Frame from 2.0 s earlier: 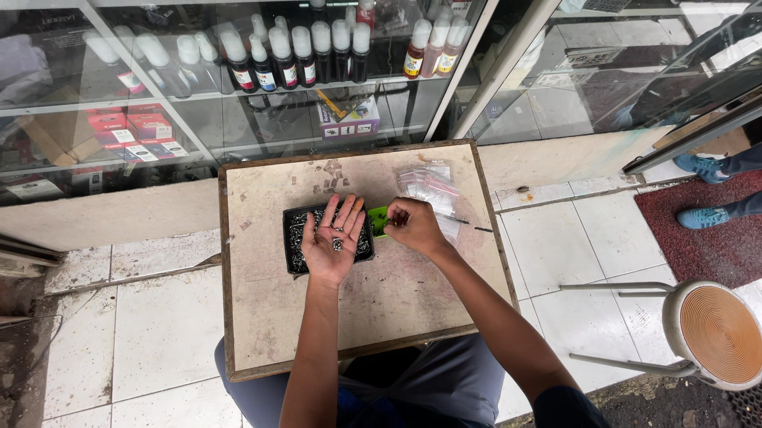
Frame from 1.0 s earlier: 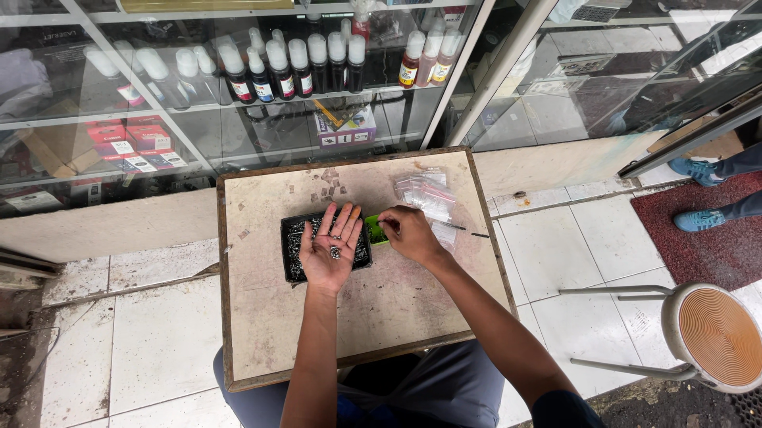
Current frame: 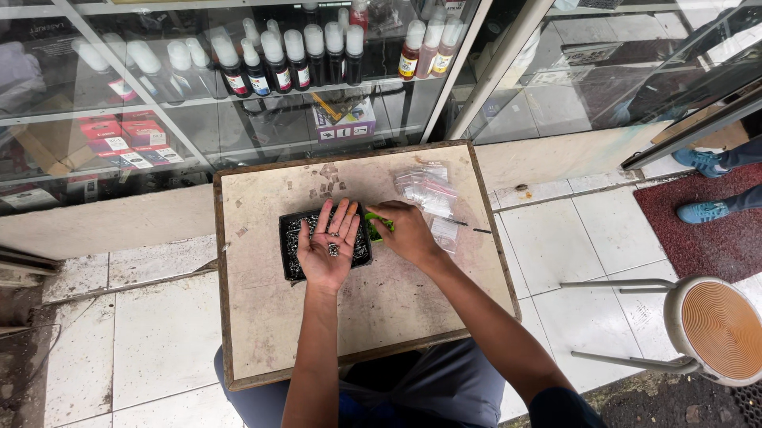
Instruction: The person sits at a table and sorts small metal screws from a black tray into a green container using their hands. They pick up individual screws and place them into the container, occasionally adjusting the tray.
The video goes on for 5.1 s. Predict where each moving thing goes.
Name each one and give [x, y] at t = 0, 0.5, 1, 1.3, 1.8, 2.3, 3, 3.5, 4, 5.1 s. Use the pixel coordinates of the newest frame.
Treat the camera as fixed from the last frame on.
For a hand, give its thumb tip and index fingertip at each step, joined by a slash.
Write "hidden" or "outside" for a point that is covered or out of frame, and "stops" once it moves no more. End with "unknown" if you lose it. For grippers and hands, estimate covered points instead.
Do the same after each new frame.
right hand: [374, 219]/[363, 206] [327, 258]/[319, 249] [331, 256]/[331, 253] [332, 254]/[324, 245] [383, 214]/[376, 201] [358, 232]/[347, 224] [340, 239]/[337, 234] [342, 239]/[338, 233] [366, 214]/[363, 212] [346, 237]/[340, 231]

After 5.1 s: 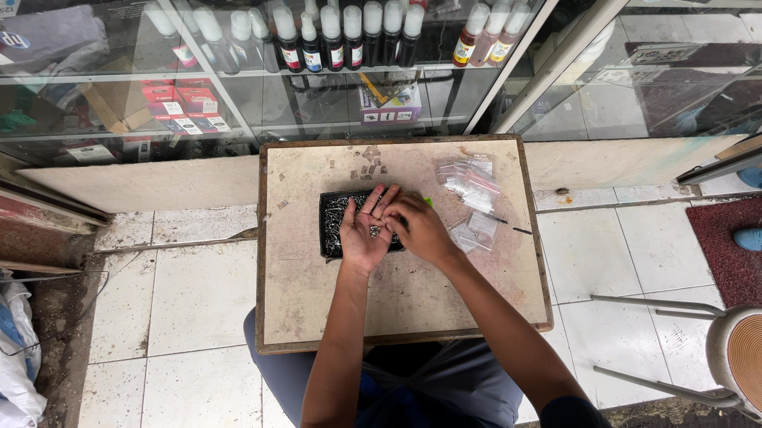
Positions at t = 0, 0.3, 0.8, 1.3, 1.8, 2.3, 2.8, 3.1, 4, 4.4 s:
right hand: [387, 220]/[383, 213] [422, 213]/[416, 207] [384, 230]/[378, 222] [384, 231]/[382, 226] [422, 202]/[422, 196] [380, 232]/[373, 223] [420, 206]/[417, 200] [434, 205]/[430, 199] [381, 233]/[377, 228] [377, 235]/[380, 230]

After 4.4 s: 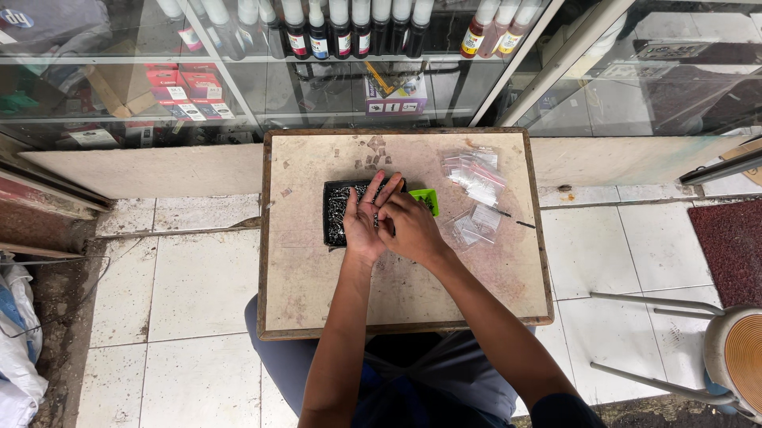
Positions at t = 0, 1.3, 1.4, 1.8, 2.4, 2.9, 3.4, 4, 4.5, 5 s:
right hand: [381, 224]/[384, 220] [428, 204]/[430, 200] [427, 207]/[427, 202] [383, 217]/[374, 212] [409, 211]/[402, 201] [420, 206]/[416, 199] [380, 218]/[374, 212] [421, 206]/[421, 201] [378, 224]/[373, 216] [379, 225]/[381, 218]

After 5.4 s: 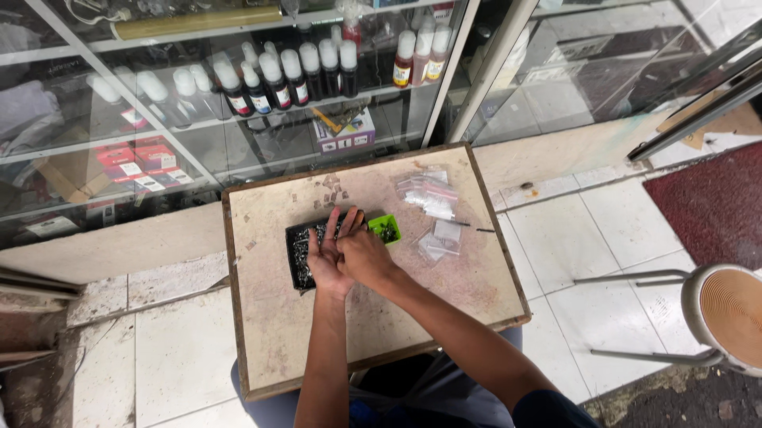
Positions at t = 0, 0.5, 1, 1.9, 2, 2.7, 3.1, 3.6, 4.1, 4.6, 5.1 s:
left hand: [310, 230]/[338, 209] [309, 232]/[332, 211] [339, 230]/[342, 215] [308, 233]/[314, 222] [314, 233]/[322, 224] [286, 236]/[302, 227] [316, 235]/[325, 229] [317, 239]/[326, 230] [335, 252]/[341, 237] [337, 248]/[341, 240] [328, 248]/[328, 236]
right hand: [343, 259]/[344, 257] [359, 241]/[357, 232] [385, 231]/[382, 226] [346, 260]/[331, 246] [347, 261]/[337, 254] [345, 247]/[330, 238] [340, 253]/[335, 249] [351, 246]/[338, 241] [349, 249]/[333, 232] [345, 251]/[334, 235] [345, 251]/[338, 248]

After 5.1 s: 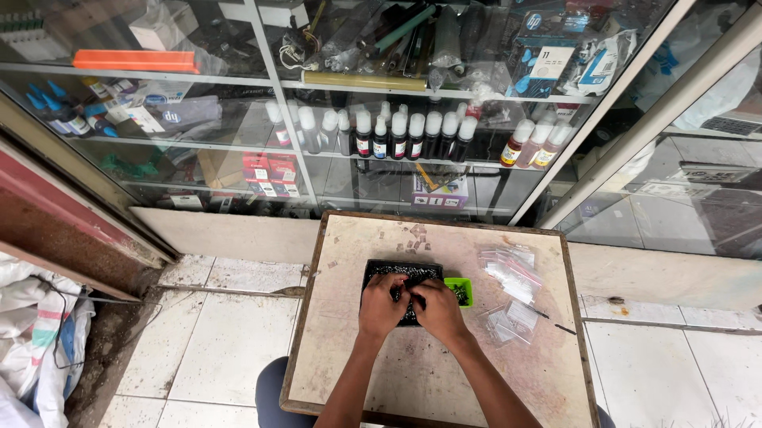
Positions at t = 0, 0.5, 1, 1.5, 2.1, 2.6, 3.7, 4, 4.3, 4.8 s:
right hand: [415, 299]/[410, 293] [417, 290]/[410, 282] [422, 289]/[411, 279] [423, 291]/[412, 272] [410, 292]/[414, 290] [415, 292]/[411, 284] [417, 293]/[410, 288] [427, 285]/[424, 280] [489, 258]/[489, 255] [471, 313]/[466, 303]

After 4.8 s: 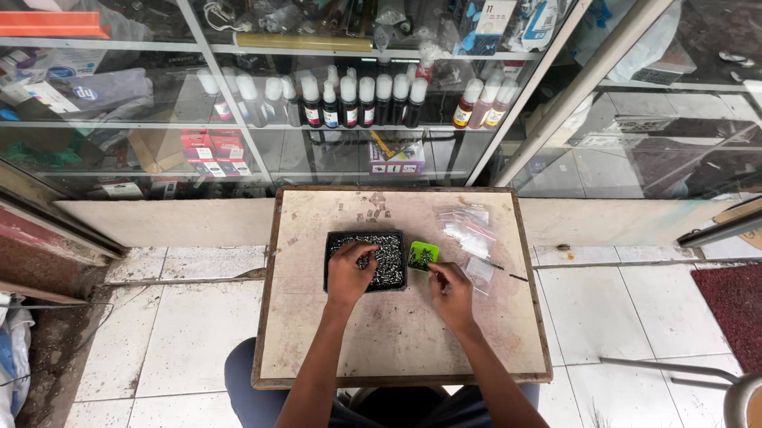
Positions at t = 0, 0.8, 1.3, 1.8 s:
left hand: [371, 255]/[379, 245] [407, 251]/[416, 239] [375, 242]/[383, 231] [333, 249]/[342, 239]
right hand: [432, 272]/[427, 263] [421, 278]/[437, 238] [430, 269]/[424, 240] [400, 260]/[389, 244]

